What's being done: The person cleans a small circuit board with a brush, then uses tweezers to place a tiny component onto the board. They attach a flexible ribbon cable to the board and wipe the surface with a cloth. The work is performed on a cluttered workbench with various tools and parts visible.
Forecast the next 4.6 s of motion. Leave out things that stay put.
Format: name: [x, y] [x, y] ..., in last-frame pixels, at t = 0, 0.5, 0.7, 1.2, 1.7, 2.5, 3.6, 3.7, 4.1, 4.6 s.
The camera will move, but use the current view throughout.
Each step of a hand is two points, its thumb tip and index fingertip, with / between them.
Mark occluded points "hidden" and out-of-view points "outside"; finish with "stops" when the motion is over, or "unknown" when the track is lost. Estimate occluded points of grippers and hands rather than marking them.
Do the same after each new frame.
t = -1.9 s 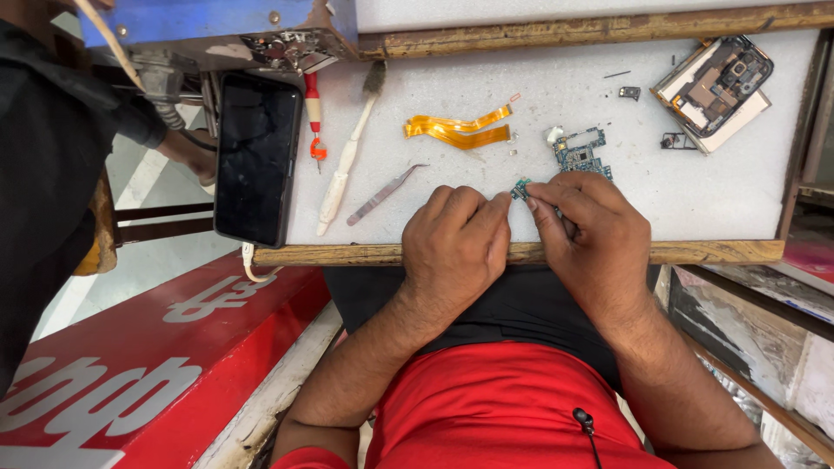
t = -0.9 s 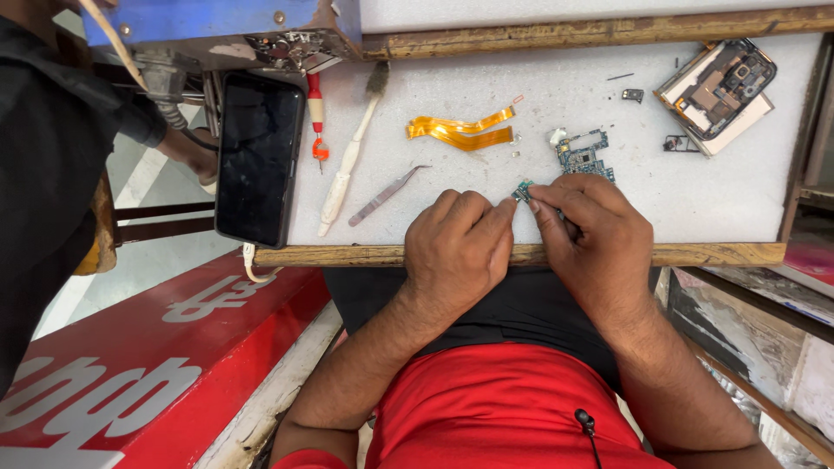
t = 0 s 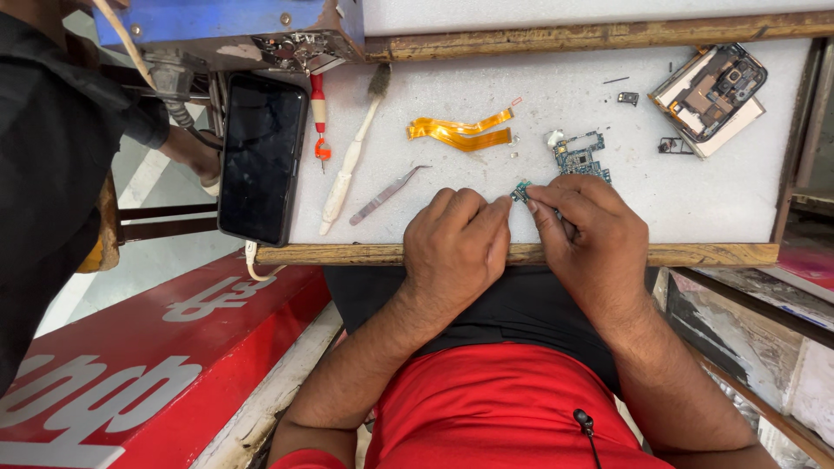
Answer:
small metal blade: hidden hidden hidden hidden [500, 175] [456, 188] [492, 201] [495, 203] [491, 207] [486, 213]
left hand: [504, 216]/[507, 198] [505, 214]/[508, 196] [501, 211]/[504, 195] [501, 213]/[504, 194] [514, 203]/[507, 182] [456, 200]/[447, 190] [439, 212]/[455, 183] [477, 209]/[492, 191] [500, 215]/[511, 196] [481, 217]/[479, 209]
right hand: [533, 203]/[537, 189] [534, 203]/[537, 190] [533, 203]/[537, 189] [534, 203]/[538, 190] [533, 203]/[536, 189] [541, 204]/[537, 191] [588, 220]/[589, 199] [570, 235]/[573, 208] [558, 233]/[560, 195] [523, 233]/[518, 183]

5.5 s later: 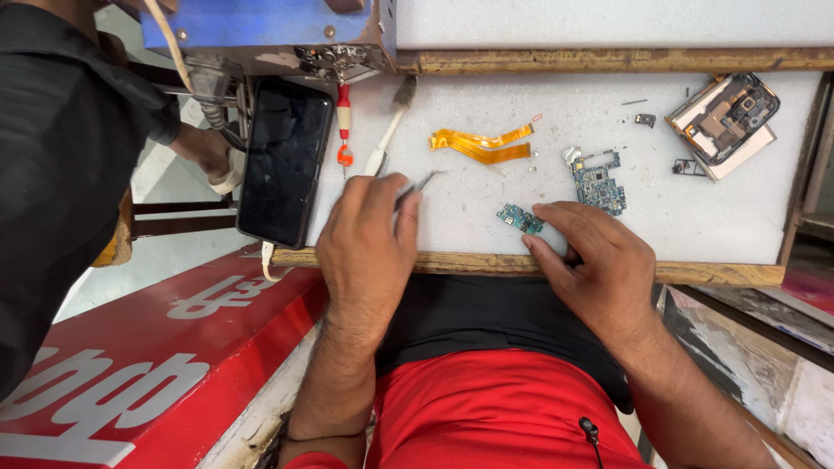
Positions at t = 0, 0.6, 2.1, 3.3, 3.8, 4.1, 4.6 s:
small green circuit board: [520, 219] [532, 212] [642, 238] [655, 252] [656, 235] [650, 240] [638, 249]
white toothbrush: [383, 146] [489, 219] [568, 265] [589, 266] [590, 268] [579, 274] [538, 261]
small metal blade: [428, 196] [380, 177] stops
left hand: [415, 199]/[398, 179] [459, 254]/[481, 205] [547, 291]/[620, 254] [574, 295]/[647, 259] [577, 299]/[641, 267] [557, 302]/[618, 269] [560, 286]/[559, 229]
right hand: [528, 238]/[539, 208] [534, 227]/[547, 205] [737, 169]/[673, 168] [758, 191]/[682, 194] [751, 188]/[675, 200] [736, 190]/[662, 208] [757, 189]/[688, 184]

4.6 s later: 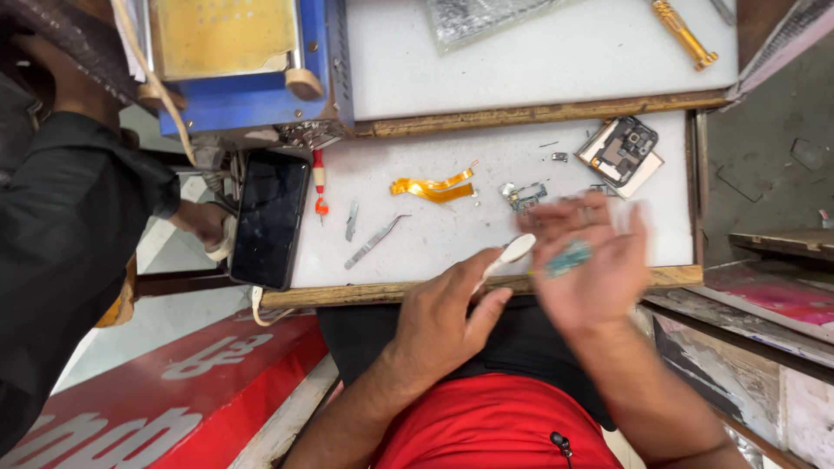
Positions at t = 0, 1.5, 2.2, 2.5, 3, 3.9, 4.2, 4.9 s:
small green circuit board: [567, 259] hidden hidden hidden [554, 248] [516, 265] [506, 265] [469, 239]
white toothbrush: [485, 276] [539, 281] [509, 280] [519, 281] [493, 277] [365, 203] [365, 192] [359, 214]
left hand: [506, 296]/[495, 246] [534, 309]/[574, 282] [502, 304]/[540, 266] [497, 311]/[534, 270] [509, 299]/[496, 250] [363, 224]/[352, 192] [368, 211]/[359, 182] [455, 248]/[463, 233]
right hand: [645, 201]/[591, 202] [663, 203]/[625, 261] [624, 190]/[577, 242] [647, 179]/[592, 235] [585, 205]/[561, 224] [533, 272]/[524, 243] [523, 269]/[514, 240] [546, 242]/[542, 225]

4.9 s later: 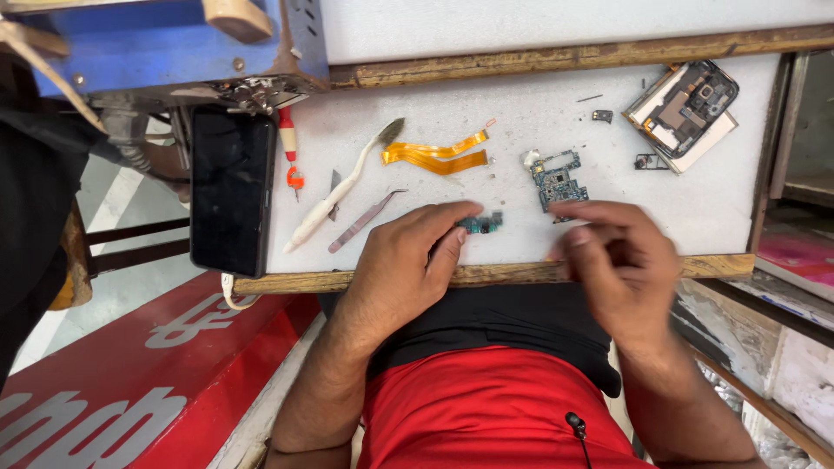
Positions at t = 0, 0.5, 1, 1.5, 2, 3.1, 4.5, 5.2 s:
small green circuit board: [480, 224] [487, 245] [506, 243] stops
wide orange ribbon cable: [437, 164] [437, 164] [437, 164] [437, 164] [446, 166] [432, 225] [481, 269] [550, 249]
large phone motherboard: [558, 181] [539, 193] [532, 186] stops
left hand: [462, 235]/[473, 215] [479, 244]/[486, 212] [498, 264]/[497, 230] [503, 264]/[500, 235] [448, 193]/[440, 167] [413, 207]/[449, 163] [482, 274]/[477, 273] [303, 179]/[283, 151]
right hand: [575, 228]/[571, 207] [549, 227]/[551, 179] [562, 199]/[559, 169] [583, 190]/[566, 172] [601, 185]/[583, 166] [605, 191]/[589, 182] [522, 238]/[514, 217] [555, 223]/[560, 223]

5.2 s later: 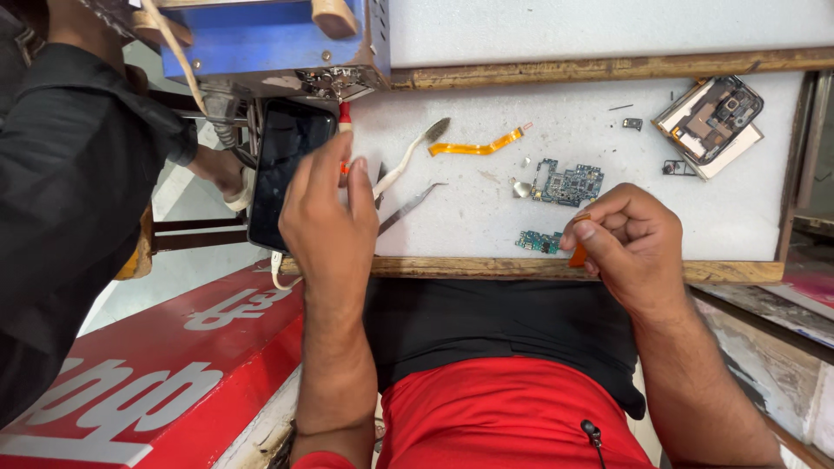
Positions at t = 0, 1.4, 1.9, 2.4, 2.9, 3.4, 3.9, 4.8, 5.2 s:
white toothbrush: [391, 177] hidden hidden hidden [474, 234] [501, 246] [511, 238] [507, 247] [506, 247]
right hand: [584, 222]/[589, 223] [572, 212]/[559, 207] [575, 217]/[562, 211] [571, 211]/[558, 206] [570, 217]/[557, 212] [575, 218]/[560, 207] [581, 215]/[568, 207] [588, 214]/[574, 204] [587, 215]/[575, 205]

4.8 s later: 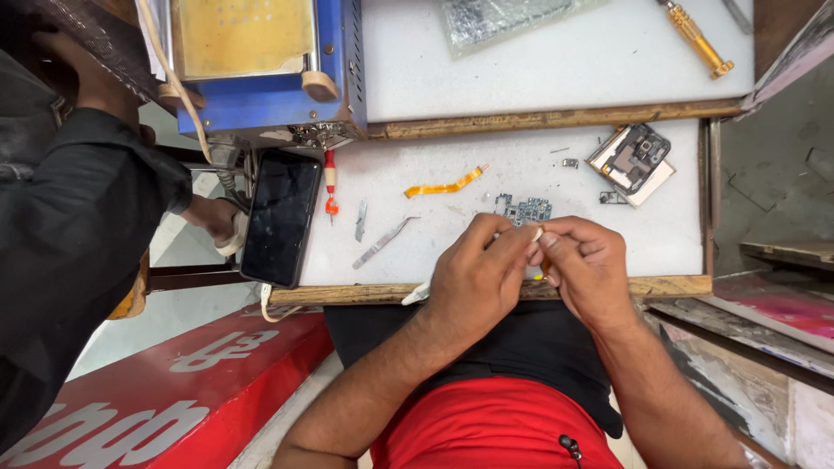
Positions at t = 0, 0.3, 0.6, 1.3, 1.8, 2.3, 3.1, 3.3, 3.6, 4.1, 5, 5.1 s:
white toothbrush: [472, 268] [470, 268] [466, 270] [439, 252] [464, 261] [478, 254] [458, 301] [474, 293] [476, 245] [443, 236] [469, 268] [471, 264]
wide orange ribbon cable: [537, 272] [537, 272] [539, 267] [545, 257] [542, 267] [546, 264] [547, 252] [542, 237] [510, 202] [498, 239] [542, 289] [548, 283]
left hand: [529, 248]/[534, 225] [528, 248]/[532, 225] [525, 250]/[525, 227] [465, 243]/[464, 220] [515, 244]/[522, 223] [525, 243]/[536, 219] [525, 293]/[513, 269] [522, 282]/[518, 266] [508, 243]/[508, 240] [484, 233]/[482, 215] [482, 271]/[480, 252] [477, 271]/[476, 257]
right hand: [543, 240]/[531, 232] [542, 240]/[532, 232] [541, 244]/[530, 240] [553, 233]/[539, 227] [538, 240]/[526, 233] [546, 235]/[534, 230] [576, 224]/[567, 228] [568, 235]/[550, 235] [537, 247]/[521, 246] [535, 268]/[530, 271] [562, 242]/[567, 238] [552, 238]/[552, 233]

